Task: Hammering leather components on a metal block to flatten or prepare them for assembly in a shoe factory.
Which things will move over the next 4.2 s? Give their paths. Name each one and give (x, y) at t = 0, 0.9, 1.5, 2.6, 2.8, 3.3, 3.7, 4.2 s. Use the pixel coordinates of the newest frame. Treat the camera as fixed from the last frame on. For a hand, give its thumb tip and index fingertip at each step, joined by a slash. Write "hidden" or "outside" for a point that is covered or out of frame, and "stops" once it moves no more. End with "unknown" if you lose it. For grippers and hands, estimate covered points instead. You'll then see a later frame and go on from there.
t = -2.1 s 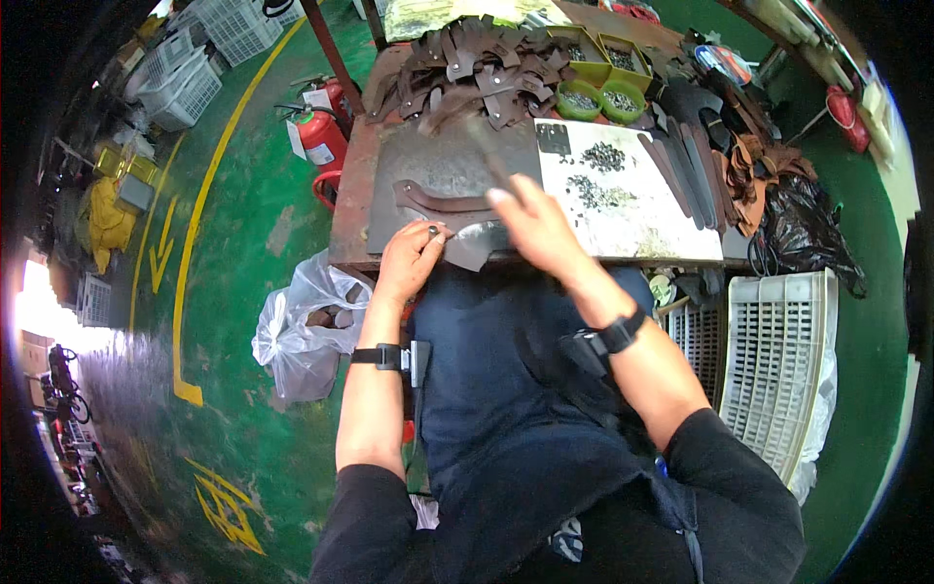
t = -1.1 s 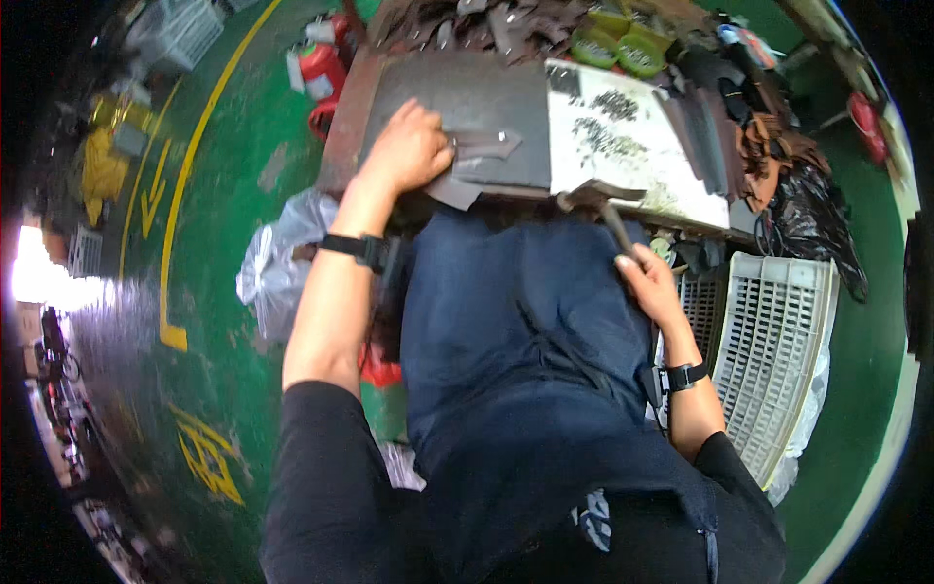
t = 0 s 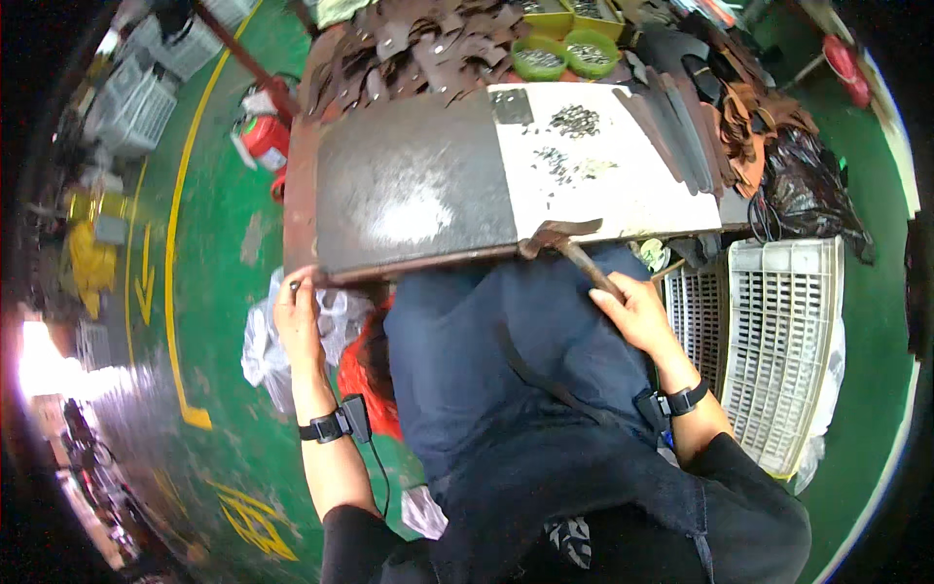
claw hammer: (576, 255) (573, 264) (570, 257) (581, 260) (580, 262) (464, 208) (518, 209) (683, 190)
small metal punch: (295, 288) (343, 168) (416, 205) (397, 193) (403, 196) (409, 199) (394, 201) (403, 210)
brown leather sandal upper: hidden (401, 150) (426, 177) (429, 181) (433, 179) (426, 181) (423, 193) (423, 183)
left hand: (307, 282)/(312, 272) (360, 164)/(359, 165) (420, 209)/(409, 189) (412, 195)/(407, 204) (417, 199)/(416, 204) (422, 202)/(423, 203) (414, 204)/(406, 216) (420, 213)/(409, 219)
right hand: (594, 296)/(607, 300) (597, 300)/(608, 300) (591, 297)/(606, 301) (597, 299)/(607, 297) (596, 301)/(603, 295) (497, 246)/(506, 235) (546, 275)/(545, 263) (599, 286)/(577, 248)

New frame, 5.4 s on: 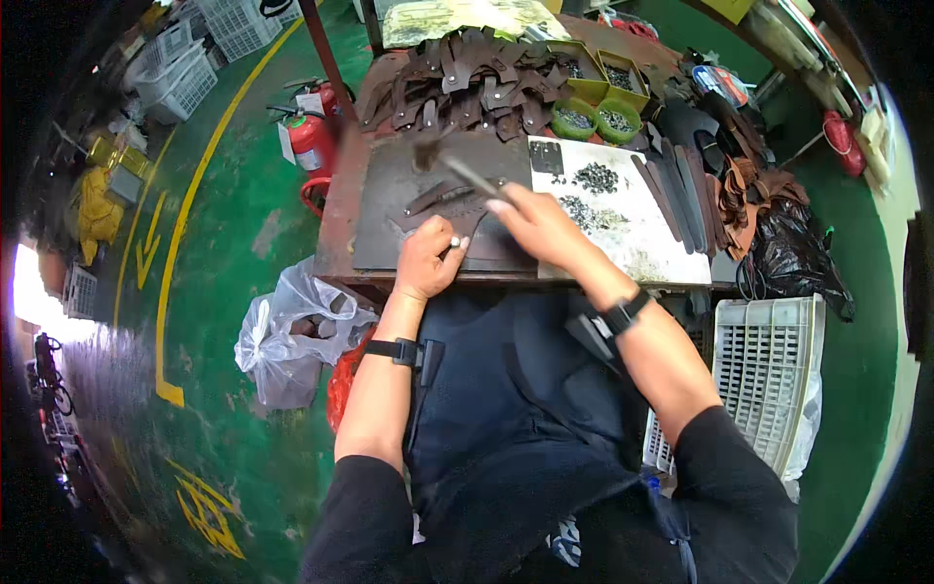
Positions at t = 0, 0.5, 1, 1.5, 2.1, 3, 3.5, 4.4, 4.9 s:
claw hammer: (464, 172) (579, 284) (570, 284) (511, 251) (632, 295) (590, 303) (589, 307) (584, 310) (578, 310)
small metal punch: (454, 242) (439, 188) (428, 206) hidden hidden (316, 279) hidden hidden (427, 197)
brown leather sandal upper: (455, 215) (473, 206) (453, 200) (410, 233) (357, 278) hidden hidden hidden hidden
left hand: (467, 241)/(454, 245) (453, 191)/(442, 194) (434, 185)/(441, 199) unknown
right hand: (499, 208)/(512, 207) (594, 323)/(601, 325) (586, 320)/(592, 322) (530, 295)/(536, 288) (628, 330)/(633, 332) (603, 336)/(611, 334) (602, 334)/(614, 336) (597, 333)/(605, 331) (594, 338)/(603, 335)

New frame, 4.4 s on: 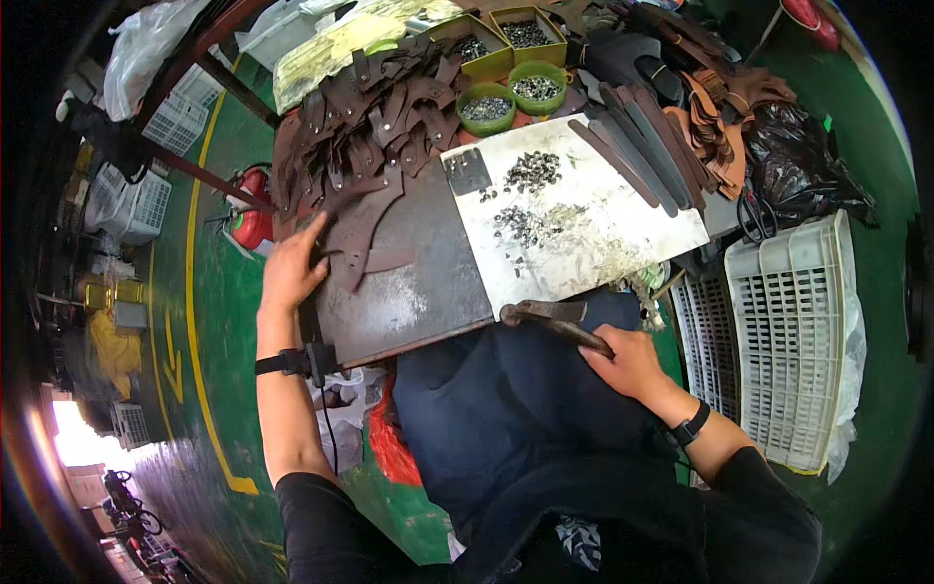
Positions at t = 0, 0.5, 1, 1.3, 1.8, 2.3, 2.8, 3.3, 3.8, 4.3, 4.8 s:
claw hammer: (565, 328) (557, 332) (564, 315) (579, 297) (444, 277) (435, 304) (503, 278) (524, 175) (428, 240) (393, 243) (559, 317)
small metal punch: hidden (364, 272) (345, 294) (358, 285) (367, 289) (359, 294) (368, 297) (371, 298) (406, 307) (394, 310) hidden
brown leather sandal upper: (359, 226) (367, 240) (388, 274) (390, 268) (390, 271) (387, 281) (391, 268) (389, 269) (397, 270) (386, 275) (385, 291)
left hand: (320, 262)/(324, 217) (373, 280)/(361, 266) (352, 294)/(359, 280) (366, 285)/(376, 284) (375, 289)/(384, 289) (367, 292)/(376, 296) (381, 298)/(381, 305) (385, 298)/(381, 303) (406, 309)/(401, 300) (397, 310)/(397, 300) (352, 290)/(354, 291)
right hand: (585, 350)/(594, 343) (582, 357)/(592, 350) (587, 350)/(596, 342) (587, 349)/(587, 345) (468, 356)/(476, 346) (467, 356)/(489, 354) (465, 396)/(447, 365) (491, 275)/(482, 265) (460, 304)/(470, 317) (426, 282)/(447, 295) (580, 352)/(591, 360)

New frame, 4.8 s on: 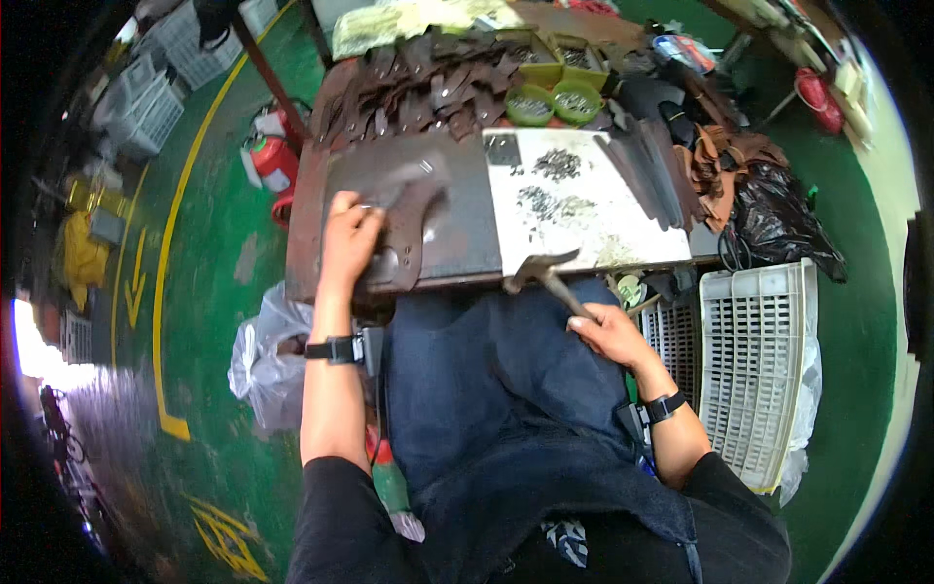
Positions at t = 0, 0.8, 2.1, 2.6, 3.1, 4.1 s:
claw hammer: (558, 288) (575, 278) (557, 299) (552, 291) (546, 287) (554, 292)
brown leather sandal upper: (406, 222) (371, 382) hidden hidden hidden hidden
brown leather sandal upper: hidden hidden hidden (428, 108) (431, 104) (422, 210)
stack of brown leather pieces: hidden hidden (429, 63) (401, 82) (395, 95) (395, 95)
left hand: (376, 211)/(374, 216) (364, 413)/(372, 407) (408, 84)/(424, 56) (363, 165)/(397, 140) (431, 147)/(417, 122) (402, 217)/(404, 222)

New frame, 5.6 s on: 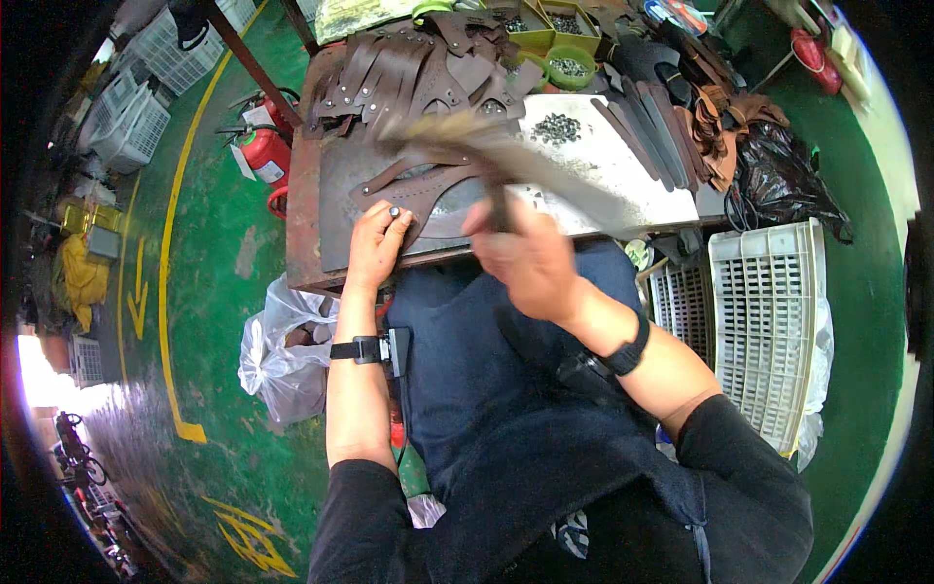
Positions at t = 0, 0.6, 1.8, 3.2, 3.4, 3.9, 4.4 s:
claw hammer: (496, 187) (502, 131) (580, 252) (571, 277) (570, 279) (559, 267) (561, 261)
small metal punch: (394, 212) (395, 221) (303, 274) hidden hidden hidden hidden
brown leather sandal upper: (420, 193) (417, 194) (347, 251) hidden hidden hidden hidden
brown leather sandal upper: hidden hidden hidden (466, 30) (459, 31) (410, 212) (431, 211)
left hand: (408, 217)/(408, 221) (409, 220)/(400, 227) (319, 271)/(331, 277) (461, 51)/(446, 14) (446, 45)/(437, 42) (342, 224)/(348, 201) (415, 190)/(414, 170)
right hand: (482, 238)/(466, 223) (505, 171)/(504, 189) (586, 281)/(590, 287) (584, 299)/(592, 301) (582, 299)/(582, 299) (573, 295)/(582, 298) (570, 289)/(582, 293)

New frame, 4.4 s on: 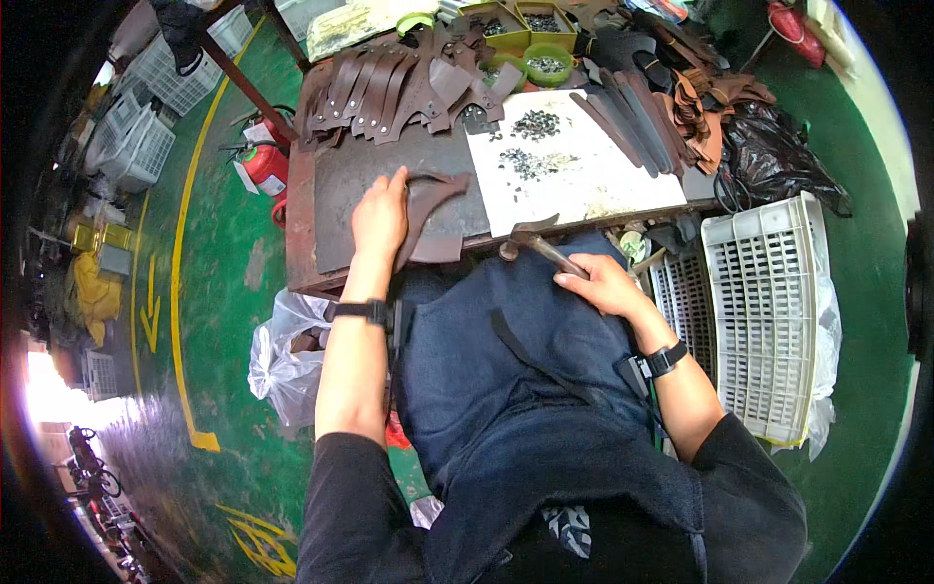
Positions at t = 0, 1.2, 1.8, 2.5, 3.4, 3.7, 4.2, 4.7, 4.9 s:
claw hammer: (549, 253) (504, 200) (461, 178) (408, 209) (369, 155) (451, 154) (561, 251) stops
small metal punch: hidden (381, 201) (373, 206) (381, 209) (397, 225) (374, 223) hidden hidden hidden
brown leather sandal upper: (422, 212) (412, 193) (410, 194) (414, 186) (397, 199) (402, 197) (417, 208) (339, 350) (395, 376)
left hand: (405, 192)/(404, 173) (395, 201)/(396, 211) (388, 206)/(390, 219) (400, 207)/(396, 215) (407, 216)/(401, 223) (389, 218)/(386, 221) (396, 213)/(389, 217) (343, 372)/(347, 375) (405, 394)/(412, 394)
right hand: (558, 279)/(571, 284) (517, 248)/(515, 253) (479, 216)/(498, 233) (432, 225)/(435, 210) (382, 179)/(395, 172) (471, 196)/(482, 210) (567, 275)/(577, 282) stops

